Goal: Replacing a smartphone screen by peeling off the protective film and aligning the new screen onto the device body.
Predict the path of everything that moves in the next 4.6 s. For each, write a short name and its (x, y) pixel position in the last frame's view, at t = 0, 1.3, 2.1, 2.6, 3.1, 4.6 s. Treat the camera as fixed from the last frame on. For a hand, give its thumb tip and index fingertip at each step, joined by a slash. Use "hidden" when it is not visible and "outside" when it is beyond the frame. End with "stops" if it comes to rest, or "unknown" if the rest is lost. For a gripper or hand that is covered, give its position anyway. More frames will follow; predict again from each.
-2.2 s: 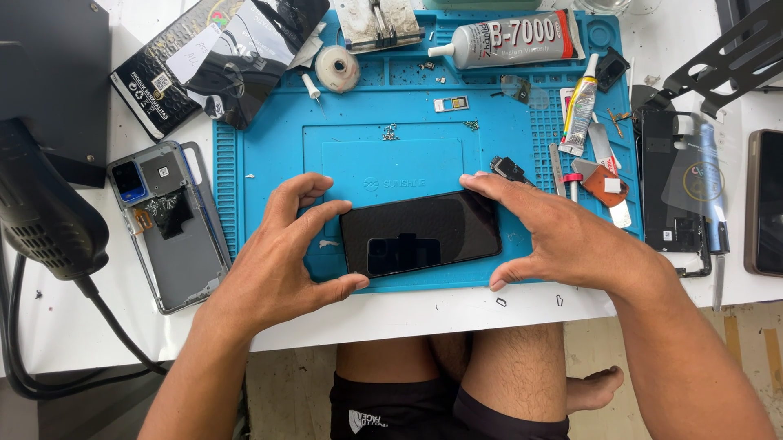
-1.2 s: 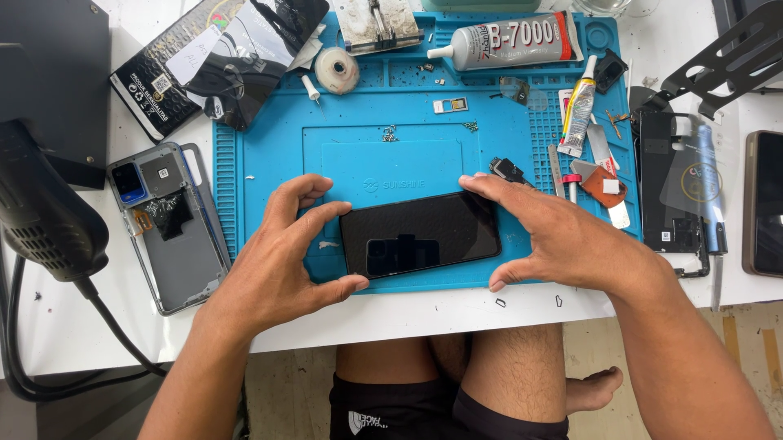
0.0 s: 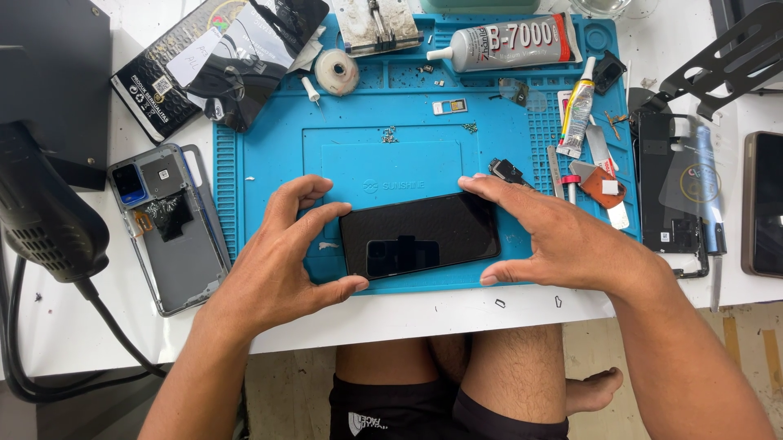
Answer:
left hand: (363, 287)/(348, 208) (362, 285)/(349, 207) (420, 271)/(398, 211) (419, 275)/(396, 210) (421, 274)/(397, 209) (397, 249)/(340, 221)
right hand: (488, 286)/(464, 181) (490, 278)/(465, 179) (484, 244)/(470, 173) (467, 234)/(463, 177) (455, 226)/(460, 177) (437, 197)/(451, 193)

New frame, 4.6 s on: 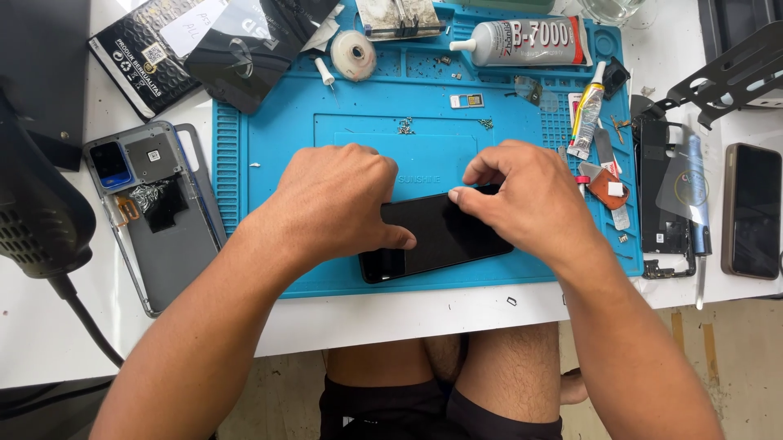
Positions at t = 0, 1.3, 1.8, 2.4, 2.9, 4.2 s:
left hand: (413, 247)/(356, 216) (410, 246)/(372, 207) (411, 250)/(374, 210) (411, 244)/(375, 208) (412, 250)/(372, 210) (411, 252)/(368, 214)
right hand: (455, 194)/(468, 190) (489, 195)/(475, 176) (534, 211)/(517, 183) (529, 240)/(511, 191) (514, 232)/(496, 191) (501, 241)/(495, 198)

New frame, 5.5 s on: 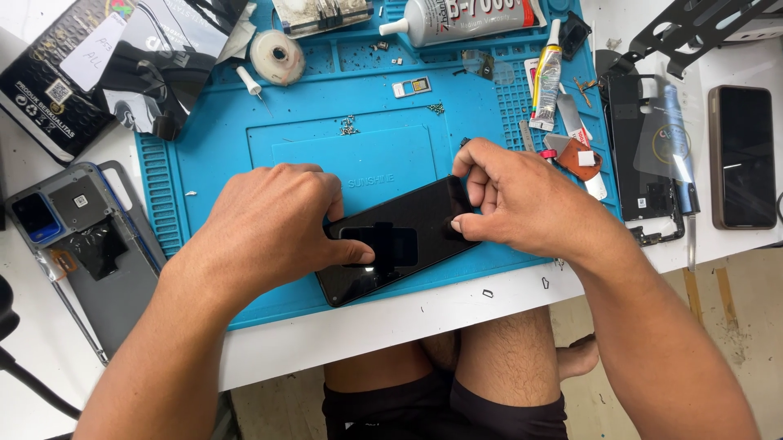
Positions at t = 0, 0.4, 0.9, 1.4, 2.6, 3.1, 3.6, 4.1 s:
left hand: (368, 259)/(321, 226) (368, 250)/(325, 219) (356, 245)/(319, 224) (289, 176)/(222, 197) (394, 283)/(353, 227) (393, 285)/(366, 219) (391, 283)/(368, 216) (391, 282)/(373, 202)
right hand: (456, 227)/(458, 188) (503, 211)/(487, 179) (477, 228)/(471, 206) (431, 210)/(435, 167) (481, 303)/(498, 252) (483, 332)/(496, 287) (489, 335)/(500, 291) (492, 344)/(504, 297)

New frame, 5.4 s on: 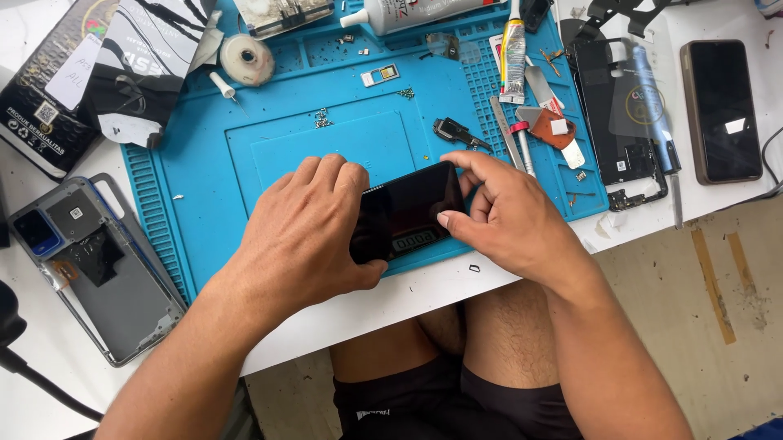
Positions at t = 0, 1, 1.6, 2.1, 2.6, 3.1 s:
right hand: (445, 219)/(441, 161) (442, 213)/(438, 169) (425, 217)/(440, 181) (428, 220)/(439, 179) (437, 218)/(436, 175) (468, 212)/(440, 157)

